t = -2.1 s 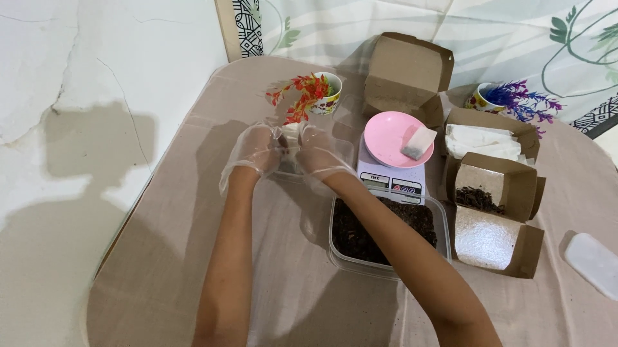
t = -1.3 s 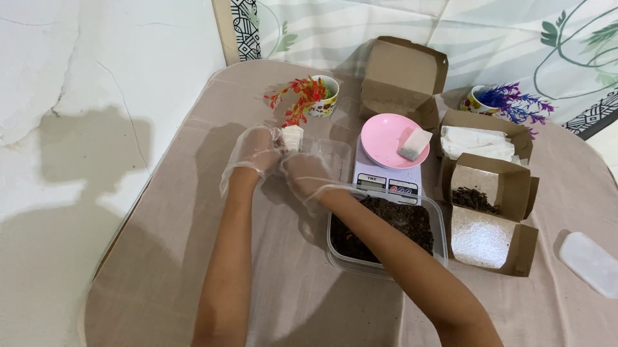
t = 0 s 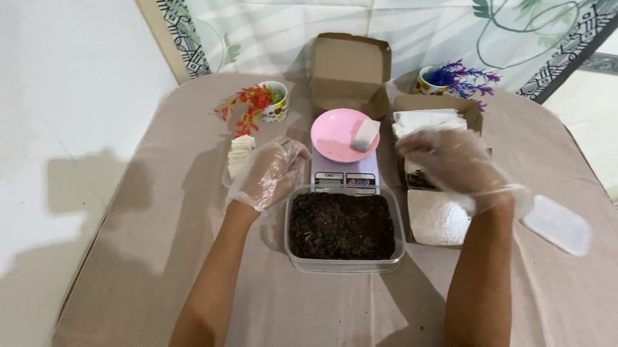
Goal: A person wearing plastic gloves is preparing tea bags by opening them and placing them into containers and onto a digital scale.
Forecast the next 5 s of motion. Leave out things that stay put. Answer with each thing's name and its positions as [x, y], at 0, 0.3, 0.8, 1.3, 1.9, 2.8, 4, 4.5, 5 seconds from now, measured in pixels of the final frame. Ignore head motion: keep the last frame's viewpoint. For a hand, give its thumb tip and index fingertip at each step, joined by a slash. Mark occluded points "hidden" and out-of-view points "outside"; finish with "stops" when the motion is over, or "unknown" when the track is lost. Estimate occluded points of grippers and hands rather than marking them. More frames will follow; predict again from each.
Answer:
empty white tea bag: hidden hidden hidden [409, 123] [437, 93] [371, 132] [340, 148] [374, 137] [334, 126]
left hand: [298, 168]/[305, 161] [303, 163]/[309, 161] [295, 158]/[304, 145] [303, 160]/[306, 155] [298, 161]/[304, 153] [371, 141]/[363, 131] [319, 110]/[310, 115] [331, 126]/[346, 146] [328, 130]/[330, 120]
right hand: [403, 150]/[396, 149] [428, 120]/[423, 117] [400, 134]/[406, 121] [413, 113]/[415, 112] [444, 90]/[439, 85] [373, 134]/[380, 137] [360, 146]/[351, 127] [375, 136]/[389, 119] [342, 154]/[341, 146]

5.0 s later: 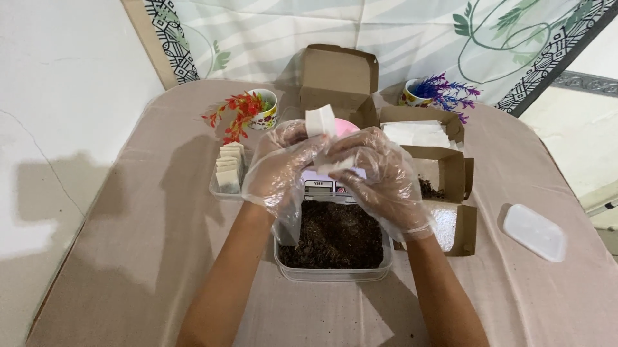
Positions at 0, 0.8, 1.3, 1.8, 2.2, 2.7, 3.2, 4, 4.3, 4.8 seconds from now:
empty white tea bag: [325, 135] [345, 144] [348, 137] [347, 138] [345, 148] [337, 156] [339, 183] [348, 149] stops
left hand: [320, 139]/[322, 129] [321, 131]/[331, 128] [338, 137]/[346, 130] [353, 154]/[353, 131] [343, 140]/[338, 140] [335, 139]/[331, 142] [345, 167]/[341, 165] [349, 158]/[350, 148] [343, 157]/[349, 147] [341, 155]/[347, 151]
right hand: [334, 163]/[333, 155] [347, 147]/[353, 145] [351, 146]/[359, 146] [345, 148]/[355, 147] [344, 151]/[359, 137] [339, 193]/[332, 179] [345, 171]/[347, 166] [348, 160]/[350, 151] [350, 161]/[350, 153] [349, 166]/[351, 147]

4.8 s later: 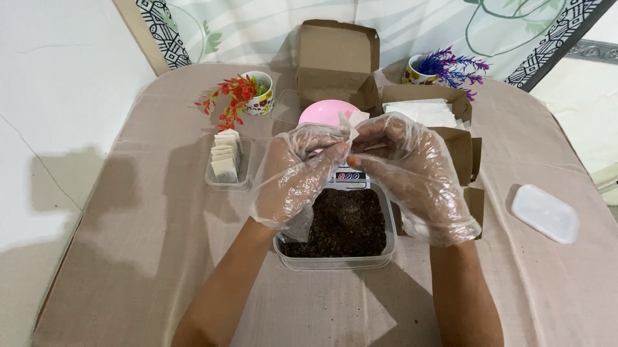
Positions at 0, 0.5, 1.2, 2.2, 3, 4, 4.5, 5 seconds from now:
left hand: [337, 140]/[344, 135] [341, 152]/[343, 147] [341, 164]/[338, 140] [344, 160]/[339, 134] [328, 168]/[333, 138] [337, 159]/[345, 144] [355, 161]/[347, 146] [347, 154]/[347, 150]

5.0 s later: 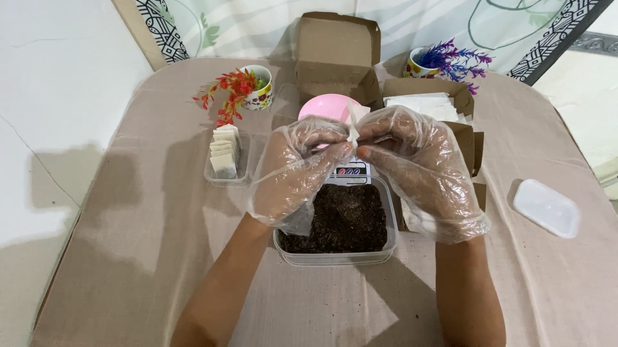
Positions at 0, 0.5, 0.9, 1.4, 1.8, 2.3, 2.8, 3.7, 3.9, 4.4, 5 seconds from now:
empty white tea bag: [352, 128] [352, 127] [351, 128] [352, 125] [353, 126] [355, 128] [351, 124] [333, 178] [335, 184] [335, 182] [341, 141]
left hand: [348, 148]/[348, 144] [348, 144]/[347, 139] [347, 143]/[345, 140] [347, 141]/[346, 138] [349, 143]/[345, 139] [360, 149]/[356, 137] [343, 142]/[337, 135] [321, 168]/[330, 153] [320, 169]/[327, 147] [324, 158]/[322, 135] [339, 146]/[319, 161]
right hand: [353, 148]/[354, 131] [354, 150]/[356, 137] [351, 152]/[354, 138] [354, 146]/[355, 140] [351, 148]/[358, 143] [357, 138]/[358, 141] [362, 139]/[360, 143] [336, 160]/[331, 163] [334, 163]/[330, 161] [334, 162]/[338, 167] [349, 144]/[364, 144]

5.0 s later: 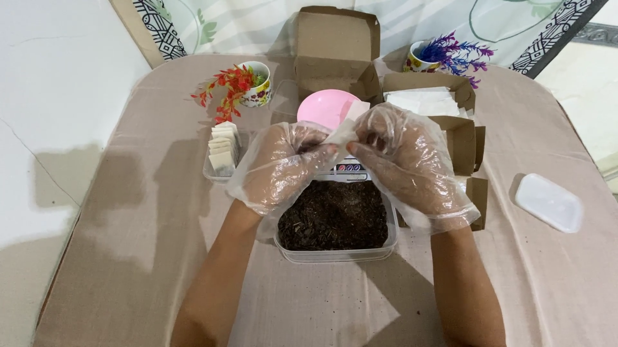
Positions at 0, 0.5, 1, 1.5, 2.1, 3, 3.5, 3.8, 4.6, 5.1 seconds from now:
empty white tea bag: [341, 138] [341, 136] [340, 135] [341, 133] [351, 126] [341, 119] [339, 115] [331, 108] [335, 111] [338, 112]
left hand: [338, 143]/[318, 159] [340, 146]/[329, 156] [336, 150]/[335, 158] [338, 151]/[342, 149] [330, 128]/[349, 119] [334, 122]/[343, 137] [324, 122]/[332, 126] [319, 117]/[317, 120] [325, 119]/[326, 124] [328, 120]/[329, 120]
right hand: [349, 141]/[364, 141] [346, 147]/[362, 145] [344, 150]/[352, 138] [342, 148]/[351, 136] [343, 141]/[358, 127] [343, 144]/[357, 136] [378, 144]/[359, 155] [344, 202]/[334, 183] [349, 203]/[343, 189] [352, 206]/[350, 203]

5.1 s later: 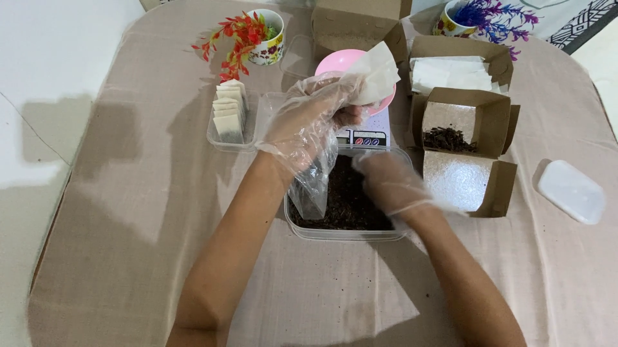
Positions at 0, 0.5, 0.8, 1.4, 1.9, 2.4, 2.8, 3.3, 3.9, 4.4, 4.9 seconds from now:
empty white tea bag: [372, 75] [373, 76] [373, 76] [374, 77] [374, 78] [374, 79] [375, 87] [374, 87] [375, 88] [364, 101] [367, 153]
left hand: [359, 84]/[358, 85] [358, 82]/[359, 88] [353, 75]/[363, 86] [357, 83]/[357, 90] [360, 82]/[360, 89] [354, 82]/[359, 94] [358, 93]/[357, 93] [359, 90]/[354, 94] [358, 94]/[352, 94] [356, 103]/[349, 101] [352, 155]/[355, 153]
right hand: [367, 184]/[366, 180] [372, 200]/[372, 185] [372, 174]/[372, 174] [369, 187]/[369, 175] [376, 169]/[372, 171] [368, 186]/[373, 178] [365, 189]/[366, 181] [370, 178]/[364, 183] [366, 184]/[360, 193] [377, 175]/[369, 172] [406, 152]/[398, 149]

